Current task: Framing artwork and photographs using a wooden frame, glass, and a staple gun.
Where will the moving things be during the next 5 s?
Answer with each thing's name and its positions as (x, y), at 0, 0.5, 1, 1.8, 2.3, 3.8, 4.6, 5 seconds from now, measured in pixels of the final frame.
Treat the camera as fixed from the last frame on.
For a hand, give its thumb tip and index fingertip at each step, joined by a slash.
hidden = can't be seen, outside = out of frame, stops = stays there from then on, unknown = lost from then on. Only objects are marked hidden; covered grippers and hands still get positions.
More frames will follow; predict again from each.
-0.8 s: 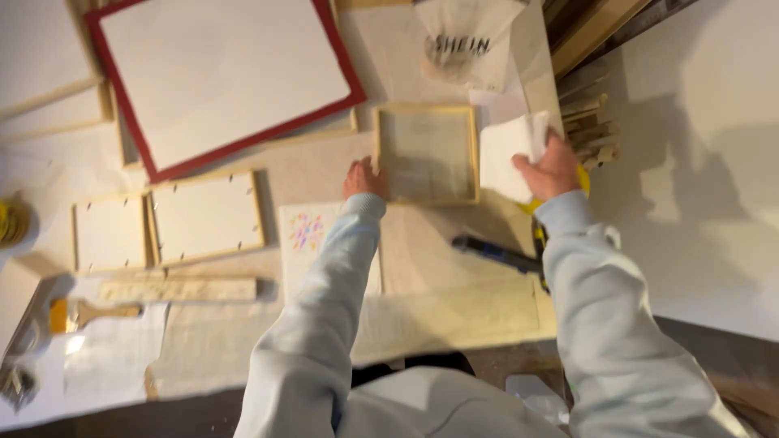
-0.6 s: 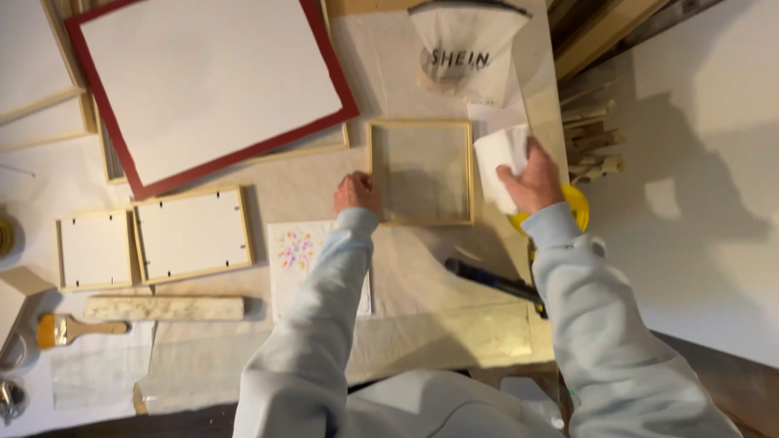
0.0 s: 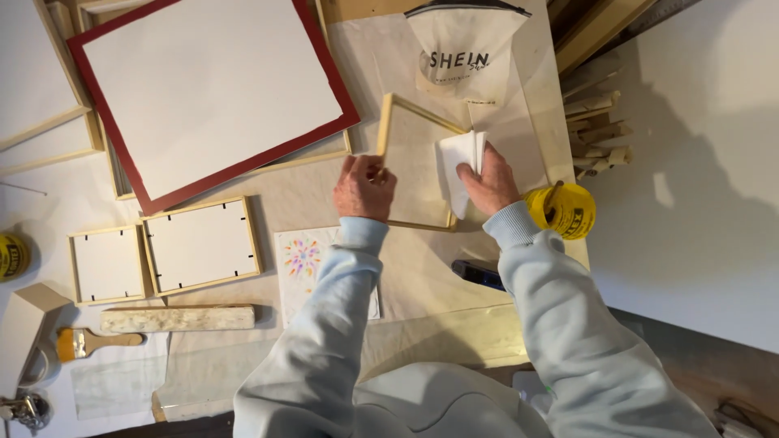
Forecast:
small empty wooden frame: (420, 164) (475, 148) (455, 148) (434, 190) (390, 331) stops
clear glass pane: (422, 165) (494, 162) (525, 161) (324, 163) (32, 427) outside outside outside
folded white paper towel: (461, 168) (511, 164) (525, 164) (324, 201) outside outside outside outside
flat brush with orange bristles: (94, 342) (94, 342) (94, 342) (94, 342) (94, 342) (167, 431) outside outside
left hand: (386, 174)/(379, 165) (498, 177)/(485, 150) (460, 168)/(441, 146) (393, 227)/(376, 221) outside/(177, 423) outside outside outside
right hand: (460, 167)/(468, 156) (539, 149)/(511, 156) (513, 161)/(531, 187) (350, 213)/(344, 208) outside outside outside outside

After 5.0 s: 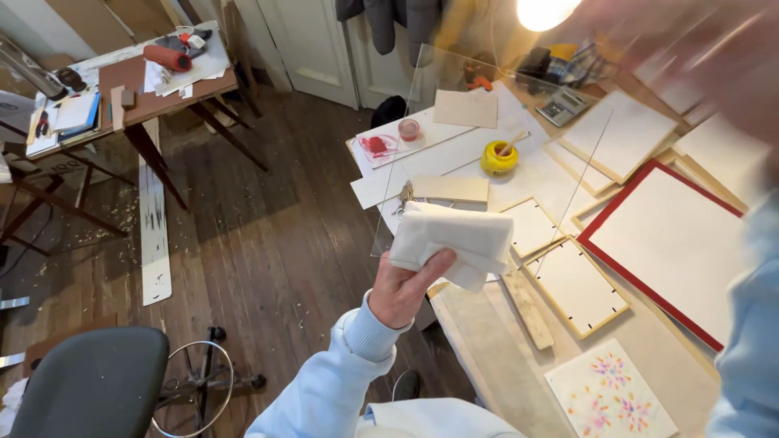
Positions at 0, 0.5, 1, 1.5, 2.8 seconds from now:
clear glass pane: (487, 164) (468, 162) (462, 158) (452, 144) (381, 133)
folded white paper towel: (452, 243) (431, 250) (441, 240) (432, 228) (367, 228)
flat brush with orange bristles: (560, 186) (627, 145) (677, 114) (484, 157) (537, 248)
left hand: (450, 258)/(455, 247) (420, 262)/(424, 236) (424, 247)/(431, 225) (411, 241)/(414, 214) (356, 245)/(352, 216)
right hand: (535, 225)/(494, 219) (776, 54)/(740, 45) (646, 150)/(638, 127) (550, 158)/(531, 147) (589, 227)/(564, 220)

